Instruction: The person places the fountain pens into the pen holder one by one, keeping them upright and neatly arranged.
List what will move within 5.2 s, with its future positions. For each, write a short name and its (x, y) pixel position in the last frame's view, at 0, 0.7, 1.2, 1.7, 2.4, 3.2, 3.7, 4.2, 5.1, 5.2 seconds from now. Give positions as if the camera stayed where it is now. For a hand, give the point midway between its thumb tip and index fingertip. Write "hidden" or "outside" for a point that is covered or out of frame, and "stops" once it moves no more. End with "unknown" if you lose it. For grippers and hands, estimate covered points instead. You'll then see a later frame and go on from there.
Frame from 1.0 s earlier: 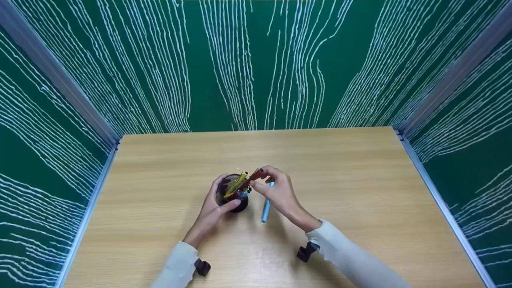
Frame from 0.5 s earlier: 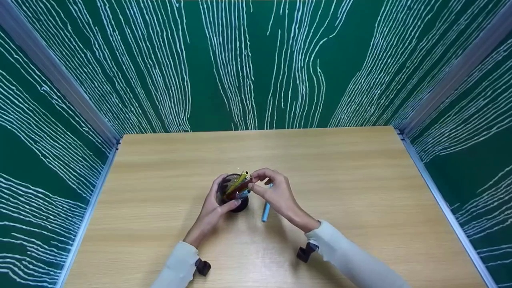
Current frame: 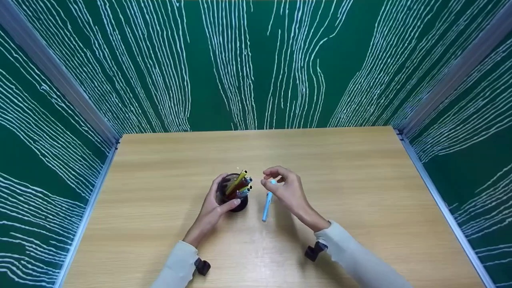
light blue fountain pen: (268, 202) (268, 202) (268, 201) (269, 200) (272, 198) (275, 196) (284, 188) (294, 184) (299, 186) (299, 185)
right hand: (272, 176) (286, 188) (282, 194) (278, 192) (275, 194) (279, 192) (290, 186) (299, 181) (304, 178) (304, 177)

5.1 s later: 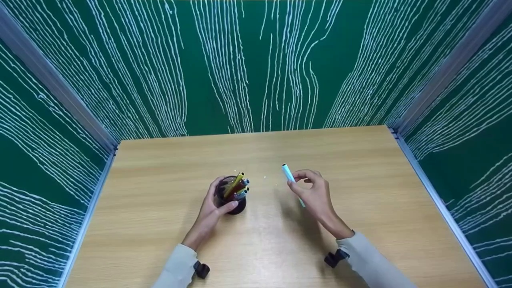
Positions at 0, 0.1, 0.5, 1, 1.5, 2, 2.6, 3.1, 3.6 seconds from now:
light blue fountain pen: (294, 186) (294, 185) (295, 183) (282, 176) (269, 171) (260, 171) (250, 181) (246, 185) (243, 186)
right hand: (300, 178) (300, 178) (301, 176) (292, 171) (280, 166) (274, 166) (264, 177) (260, 181) (257, 181)

